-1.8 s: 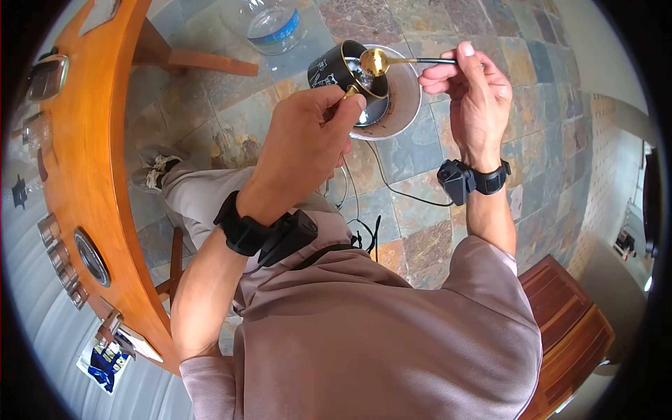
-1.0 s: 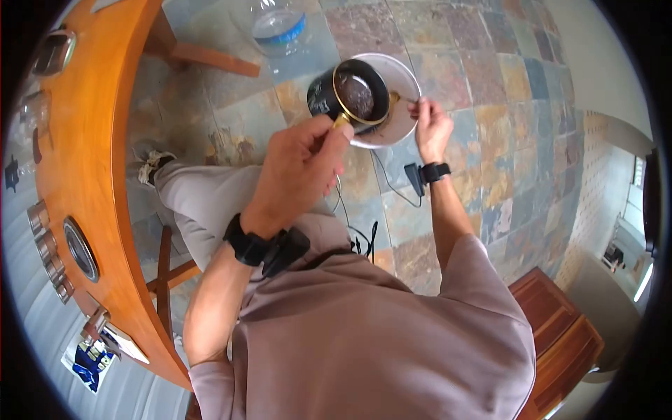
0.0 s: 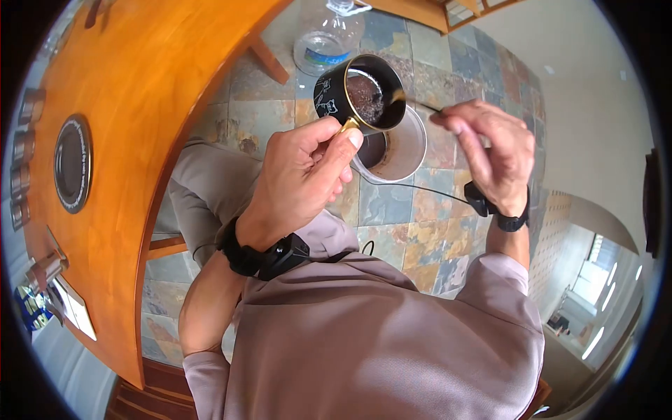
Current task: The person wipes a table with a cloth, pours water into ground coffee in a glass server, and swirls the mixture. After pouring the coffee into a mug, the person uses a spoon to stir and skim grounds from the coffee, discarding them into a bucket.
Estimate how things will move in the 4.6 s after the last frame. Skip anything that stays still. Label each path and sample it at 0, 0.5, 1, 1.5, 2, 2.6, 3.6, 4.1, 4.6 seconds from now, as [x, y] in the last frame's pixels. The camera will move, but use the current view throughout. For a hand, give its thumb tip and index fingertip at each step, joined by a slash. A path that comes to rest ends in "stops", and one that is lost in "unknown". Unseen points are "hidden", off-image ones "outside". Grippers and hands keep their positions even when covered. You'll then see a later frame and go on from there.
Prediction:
black mug with gold rim and handle: [360, 94] [221, 110] [46, 187] [45, 185] [43, 179] [46, 188] [45, 193] [49, 198] [53, 205]
gold spoon with black handle: [420, 103] [230, 61] [22, 171] [26, 164] [38, 161] [35, 162] [36, 169] [39, 174] [40, 185]
left hand: [355, 136]/[353, 160] [213, 199]/[230, 211] [55, 243]/[74, 243] [51, 228]/[69, 234] [49, 228]/[68, 235] [51, 233]/[71, 248] [50, 228]/[72, 241] [53, 228]/[72, 249] [57, 229]/[73, 254]
right hand: [447, 123]/[448, 115] [283, 64]/[273, 37] [28, 158]/[24, 148] [26, 163]/[26, 159] [32, 146]/[35, 139] [24, 152]/[34, 145] [23, 163]/[33, 147] [27, 168]/[35, 151] [25, 179]/[34, 159]

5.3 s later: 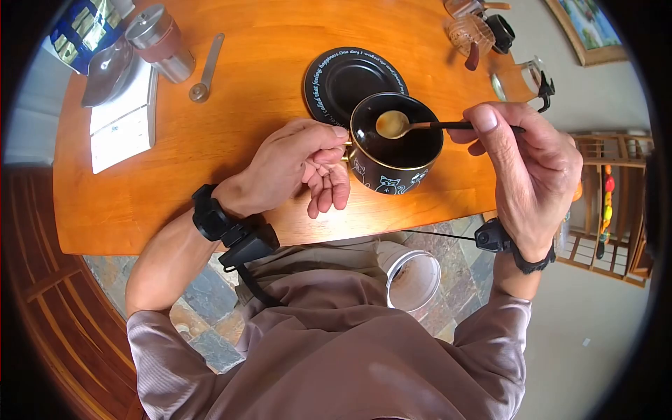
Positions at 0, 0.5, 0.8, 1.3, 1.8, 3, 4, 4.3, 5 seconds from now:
black mug with gold rim and handle: [395, 142] [391, 127] [393, 112] [391, 105] [387, 97] [383, 86] hidden hidden hidden
gold spoon with black handle: [443, 125] [430, 121] [422, 127] [417, 117] [420, 116] [418, 90] hidden hidden hidden
left hand: [337, 127]/[311, 164] [341, 124]/[335, 170] [334, 118]/[334, 161] [331, 113]/[334, 156] [326, 106]/[333, 150] [342, 96]/[345, 133] [307, 298]/[329, 284] [349, 349]/[370, 345] [310, 369]/[315, 351]
right hand: [478, 113]/[469, 110] [452, 107]/[448, 108] [460, 120]/[459, 116] [459, 111]/[456, 103] [452, 111]/[456, 101] [427, 87]/[431, 83] [386, 297]/[386, 274] [373, 309]/[368, 271] [399, 302]/[393, 291]

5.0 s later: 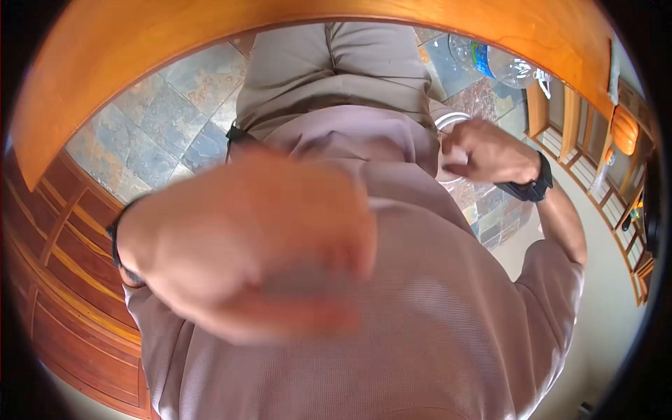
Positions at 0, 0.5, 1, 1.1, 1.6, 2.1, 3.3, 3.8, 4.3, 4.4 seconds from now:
right hand: [457, 173]/[450, 155] [417, 211]/[408, 198] [415, 211]/[414, 193] [415, 211]/[415, 191] [420, 211]/[427, 192] unknown

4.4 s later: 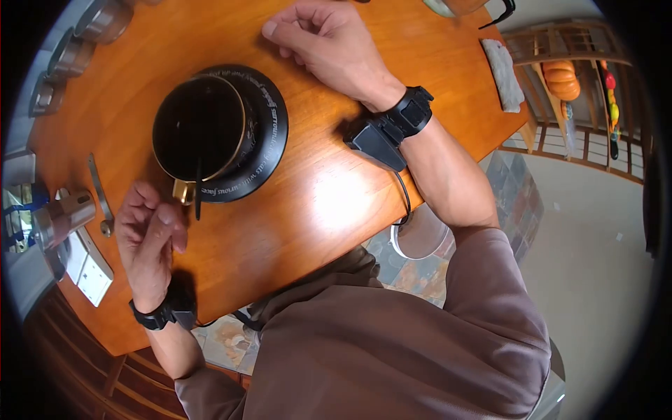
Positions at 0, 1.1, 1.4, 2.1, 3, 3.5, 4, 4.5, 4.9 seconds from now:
left hand: [162, 204]/[160, 201] [493, 145]/[458, 75] [480, 140]/[448, 74] [467, 51]/[432, 71] [373, 37]/[401, 89] [422, 100]/[410, 93] [460, 152]/[442, 84] [458, 184]/[435, 115] [450, 169]/[416, 115]

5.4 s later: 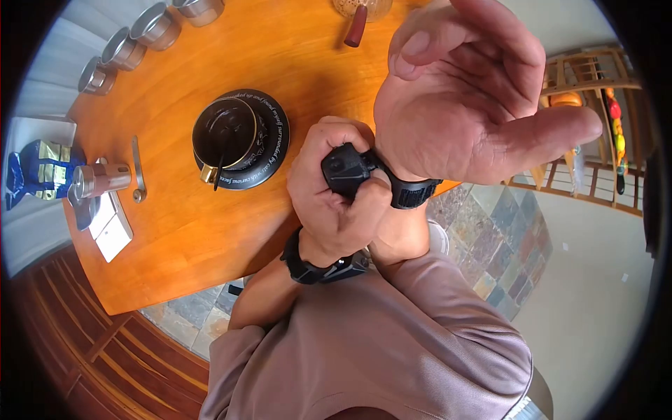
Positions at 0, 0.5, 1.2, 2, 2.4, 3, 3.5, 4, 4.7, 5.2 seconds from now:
left hand: [373, 175]/[360, 145] [355, 161]/[348, 140] [356, 169]/[343, 143] [359, 201]/[352, 170] [342, 180]/[334, 151] [335, 170]/[334, 168] unknown

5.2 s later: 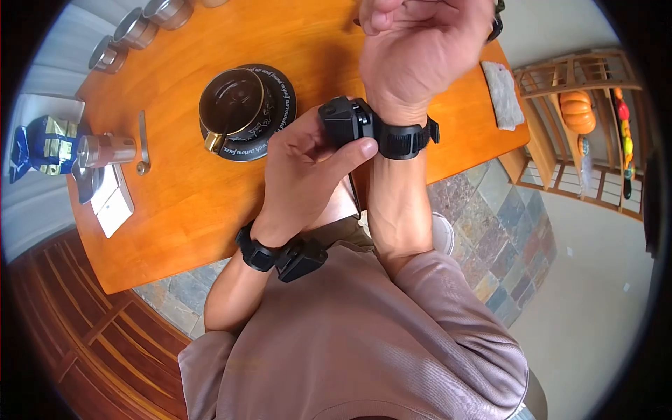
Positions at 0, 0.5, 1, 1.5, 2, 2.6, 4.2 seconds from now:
left hand: [373, 145]/[363, 107] [365, 115]/[367, 114] [352, 104]/[356, 99] [236, 41]/[278, 41] [126, 15]/[136, 11] [55, 75]/[64, 65] unknown
right hand: outside outside outside [341, 100]/[333, 90] [239, 236]/[242, 169] [216, 217]/[213, 161] [218, 198]/[205, 159]

